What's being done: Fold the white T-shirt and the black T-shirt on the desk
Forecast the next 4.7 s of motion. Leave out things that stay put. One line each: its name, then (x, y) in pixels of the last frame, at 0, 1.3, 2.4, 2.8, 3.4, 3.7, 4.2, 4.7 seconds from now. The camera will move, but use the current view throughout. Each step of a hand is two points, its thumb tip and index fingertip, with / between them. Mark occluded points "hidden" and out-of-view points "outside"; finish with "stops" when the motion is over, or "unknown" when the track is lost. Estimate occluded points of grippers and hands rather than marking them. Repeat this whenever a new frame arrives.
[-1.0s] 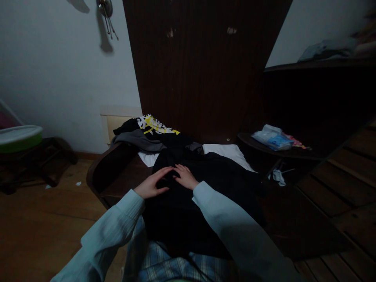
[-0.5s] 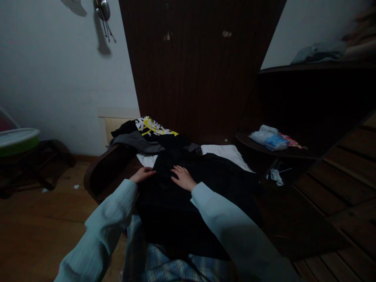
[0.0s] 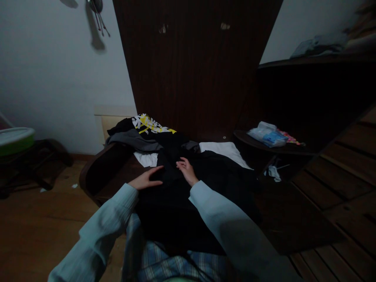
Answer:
left hand: (162, 181)/(164, 167) (145, 186)/(146, 184) (144, 189)/(145, 188) (138, 186)/(146, 175) (141, 185)/(148, 179) (139, 190)/(152, 183) (139, 190)/(146, 190) (148, 186)/(144, 182)
right hand: (178, 162)/(179, 157) (173, 171)/(177, 166) (162, 158)/(161, 157) (161, 153)/(160, 152) (166, 172)/(167, 171) (170, 174)/(173, 171) (163, 159)/(161, 155) (163, 183)/(160, 173)

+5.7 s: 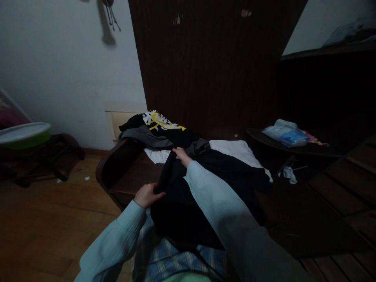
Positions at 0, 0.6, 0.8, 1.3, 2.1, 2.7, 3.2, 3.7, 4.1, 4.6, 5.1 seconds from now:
left hand: (163, 193)/(159, 192) (187, 214)/(192, 208) (196, 214)/(196, 211) (184, 192)/(183, 178) (184, 187)/(182, 183) (192, 184)/(191, 173) (192, 186)/(191, 174) unknown
right hand: (172, 150)/(171, 153) (187, 155)/(186, 154) (183, 153)/(184, 153) (185, 152)/(187, 149) (215, 150)/(215, 148) (262, 179)/(265, 180) (249, 169)/(250, 158) (237, 171)/(239, 173) (219, 191)/(219, 185) (218, 203)/(216, 202) (218, 164)/(213, 160)

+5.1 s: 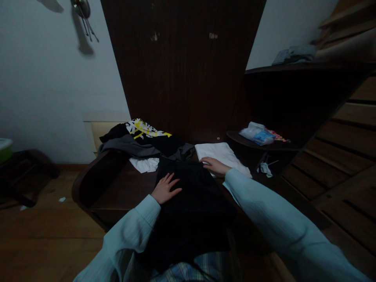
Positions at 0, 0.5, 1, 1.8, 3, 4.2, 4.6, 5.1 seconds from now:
left hand: (180, 189)/(179, 181) (183, 182)/(183, 183) (182, 182)/(182, 183) (183, 182)/(183, 183) (185, 184)/(192, 182) (199, 191)/(206, 190) (199, 186)/(200, 184) (193, 167)/(192, 169)
right hand: (204, 167)/(199, 164) (201, 165)/(202, 165) (201, 164)/(201, 160) (206, 162)/(205, 161) (204, 176)/(204, 172) (220, 196)/(225, 194) (204, 198)/(198, 191) (201, 214)/(195, 202)

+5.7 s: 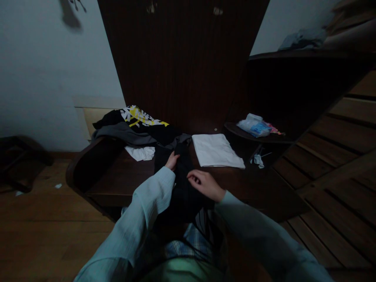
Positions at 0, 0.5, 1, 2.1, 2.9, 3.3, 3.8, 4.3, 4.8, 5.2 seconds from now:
black T-shirt with grey print: (181, 192) (178, 190) (178, 190) (178, 179) stops
left hand: (180, 155)/(180, 150) (158, 159)/(155, 153) (162, 159)/(161, 158) (173, 169)/(175, 163) (160, 156)/(160, 158) (164, 157)/(161, 159) (162, 155)/(161, 159) (163, 155)/(160, 155) (159, 153)/(158, 156) (170, 167)/(164, 171)
right hand: (189, 183)/(185, 181) (190, 166)/(187, 161) (185, 159)/(187, 158) (186, 167)/(184, 162) (185, 159)/(186, 162) (183, 159)/(181, 157) (180, 162)/(177, 160) (177, 155)/(181, 150) (179, 157)/(179, 157) (174, 161)/(171, 156)

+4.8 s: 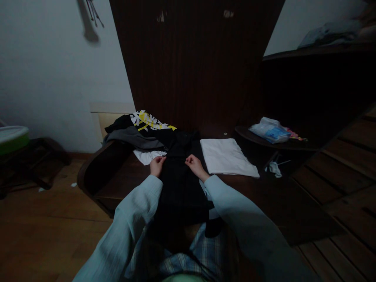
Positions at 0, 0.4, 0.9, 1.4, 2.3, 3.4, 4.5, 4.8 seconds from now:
left hand: (166, 157)/(165, 161) (177, 173)/(171, 176) (168, 195)/(170, 190) (195, 261)/(197, 251) (166, 202)/(165, 202) (170, 181)/(167, 182) (154, 190)/(163, 184) (167, 196)/(173, 196)
right hand: (186, 163)/(187, 162) (182, 166)/(178, 161) (181, 167)/(177, 160) (182, 167)/(178, 159) (185, 187)/(181, 176) (184, 170)/(184, 163) (184, 177)/(185, 162) (182, 179)/(185, 162)

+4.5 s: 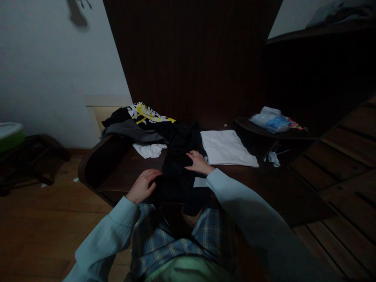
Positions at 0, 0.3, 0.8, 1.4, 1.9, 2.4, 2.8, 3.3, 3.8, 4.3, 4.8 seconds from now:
left hand: (155, 182)/(163, 176) (168, 187)/(174, 187) (152, 188)/(157, 177) (146, 197)/(155, 187) (150, 202)/(159, 190) (173, 182)/(176, 176) (170, 179)/(171, 169) (188, 176)/(191, 175) (204, 161)/(198, 165) (192, 160)/(194, 158) (202, 176)/(207, 167)
right hand: (184, 169)/(185, 155) (182, 171)/(185, 154) (189, 159)/(189, 159) (188, 159)/(187, 159) (187, 163)/(185, 159) (193, 176)/(186, 168) (202, 163)/(202, 164) (208, 171)/(213, 171) (210, 165)/(208, 167) (205, 167)/(205, 161) (206, 171)/(211, 161)

